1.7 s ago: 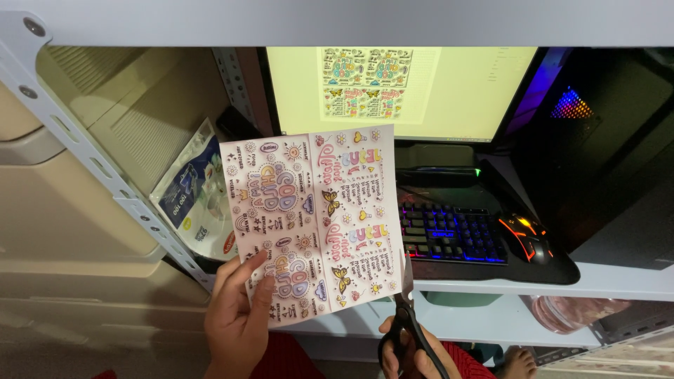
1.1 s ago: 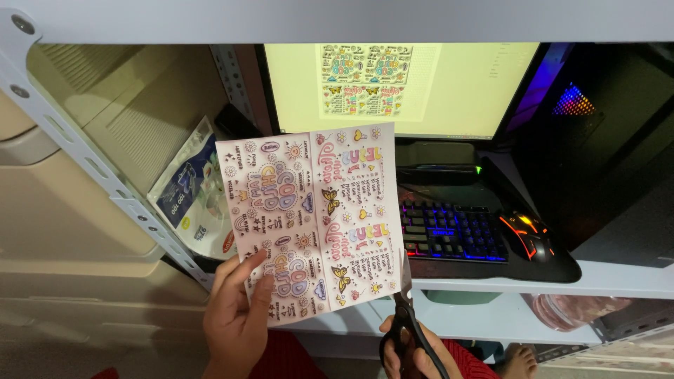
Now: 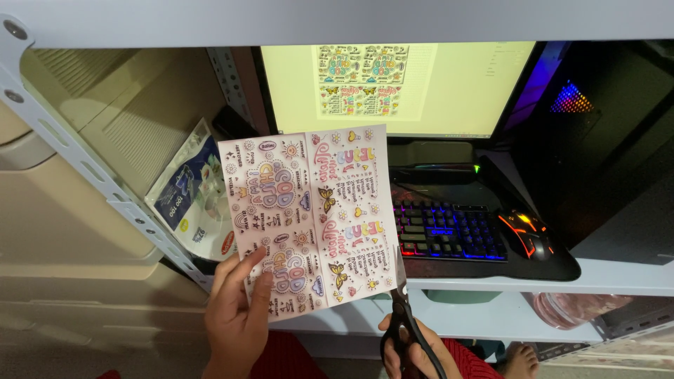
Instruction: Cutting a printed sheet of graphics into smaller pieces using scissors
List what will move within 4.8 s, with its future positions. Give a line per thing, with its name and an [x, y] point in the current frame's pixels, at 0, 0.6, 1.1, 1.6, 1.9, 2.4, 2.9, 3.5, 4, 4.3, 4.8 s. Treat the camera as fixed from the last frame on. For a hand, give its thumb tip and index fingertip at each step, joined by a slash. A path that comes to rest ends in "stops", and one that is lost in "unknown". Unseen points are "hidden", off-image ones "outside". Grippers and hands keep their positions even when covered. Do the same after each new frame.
right hand: [413, 341]/[378, 325] [411, 342]/[378, 327] [410, 343]/[380, 327] [409, 345]/[380, 328] [409, 343]/[380, 328] [408, 341]/[381, 327] [407, 339]/[381, 326] [406, 338]/[380, 327] [403, 339]/[380, 325] [400, 340]/[380, 326] [399, 343]/[383, 320]

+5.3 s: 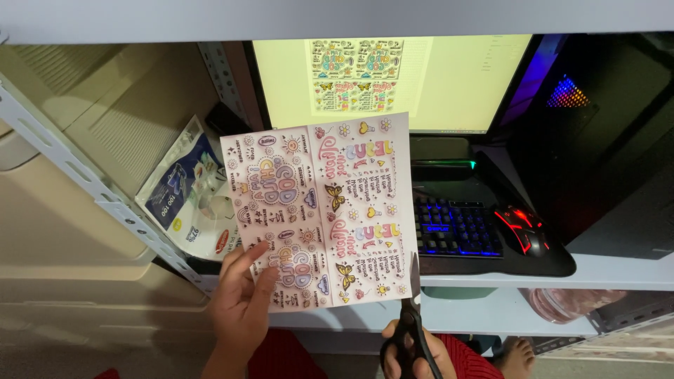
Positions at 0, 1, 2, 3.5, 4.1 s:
black-handled scissors: [411, 308] [416, 308] [415, 302] [418, 297] [414, 294]
left hand: [271, 277]/[262, 251] [275, 272]/[269, 245] stops
right hand: [418, 355]/[381, 329] [417, 349]/[389, 321] [410, 342]/[389, 317] [418, 332]/[392, 313] [413, 330]/[387, 309]

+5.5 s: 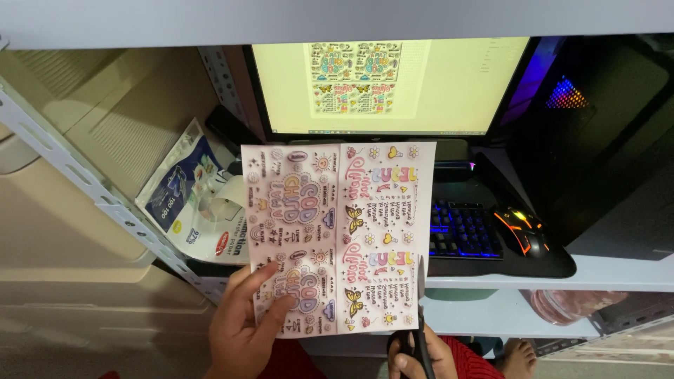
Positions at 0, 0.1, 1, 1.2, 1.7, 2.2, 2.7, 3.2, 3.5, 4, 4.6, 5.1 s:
printed graphics sheet: [337, 238] [337, 239] [333, 239] [334, 238] [344, 251] [344, 251] [349, 257] [349, 257] [352, 263] [351, 263] [343, 288] [345, 290]
left hand: [288, 301]/[274, 267] [289, 302]/[275, 268] [287, 303]/[273, 271] [287, 305]/[273, 272] [293, 311]/[280, 278] [293, 311]/[281, 279] [296, 318]/[283, 284] [296, 318]/[284, 284] [299, 323]/[289, 287] [300, 326]/[287, 289] [301, 325]/[299, 289] [303, 329]/[300, 291]
right hand: [395, 350]/[395, 310] [395, 349]/[395, 308] [388, 343]/[381, 322] [388, 344]/[381, 323] [393, 344]/[390, 306] [391, 340]/[386, 308] [393, 337]/[387, 317] [391, 335]/[387, 309] [422, 372]/[400, 299] [417, 358]/[402, 298] [399, 344]/[398, 297] [397, 346]/[394, 297]

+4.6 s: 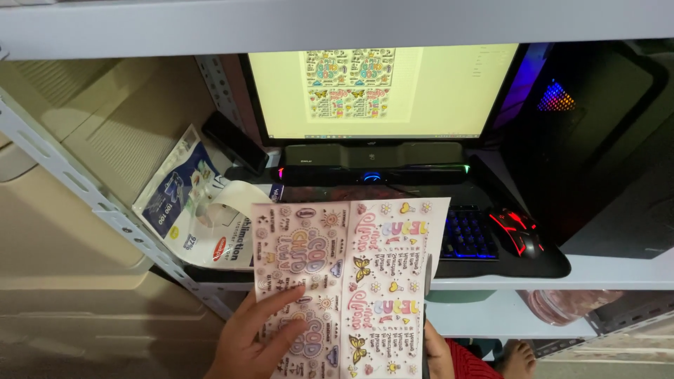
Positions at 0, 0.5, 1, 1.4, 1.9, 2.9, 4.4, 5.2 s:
printed graphics sheet: [343, 288] [344, 291] [344, 289] [347, 294] [348, 295] [349, 300] [354, 310] [356, 313]
black-handled scissors: [425, 316] [423, 314] [424, 314] [426, 311] [426, 309] [429, 307] [436, 301] [438, 299]
left hand: [301, 325]/[299, 289] [303, 329]/[301, 292] [303, 328]/[300, 291] [305, 330]/[304, 292] [306, 330]/[306, 293] [309, 337]/[309, 298] [311, 345]/[313, 305] [312, 347]/[314, 309]
right hand: [399, 345]/[399, 299] [397, 347]/[396, 299] [398, 345]/[401, 299] [395, 351]/[395, 298] [404, 361]/[400, 298] [401, 353]/[400, 299] [405, 327]/[406, 287] [408, 340]/[416, 285]

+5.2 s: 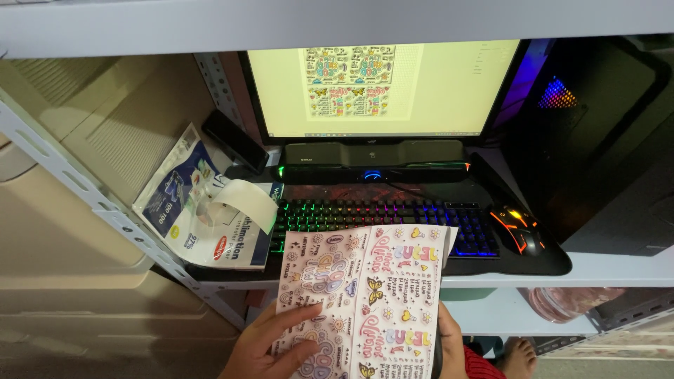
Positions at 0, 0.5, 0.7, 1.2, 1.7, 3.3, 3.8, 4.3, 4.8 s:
printed graphics sheet: [357, 311] [348, 302] [333, 277] [305, 227] [306, 254] [317, 221] [330, 217] stops
black-handled scissors: [439, 297] [429, 289] [407, 272] [363, 217] [415, 235] [363, 336] [363, 319] [361, 311] [358, 311]
thin white paper strip: hidden hidden hidden hidden [389, 228] [372, 258] hidden hidden hidden
left hand: [314, 345]/[315, 307] [307, 331]/[307, 294] [298, 304]/[299, 269] [276, 251]/[278, 221] [274, 281]/[279, 247] [292, 261]/[297, 229] [300, 268]/[293, 229] [302, 268]/[296, 228] [304, 268]/[299, 229]
right hand: [410, 338]/[417, 283] [399, 316]/[404, 276] [381, 291]/[388, 253] [346, 233]/[344, 221] [384, 262]/[391, 241] [358, 355]/[352, 352] [360, 354]/[342, 331] [351, 350]/[338, 328] [353, 353]/[337, 329]

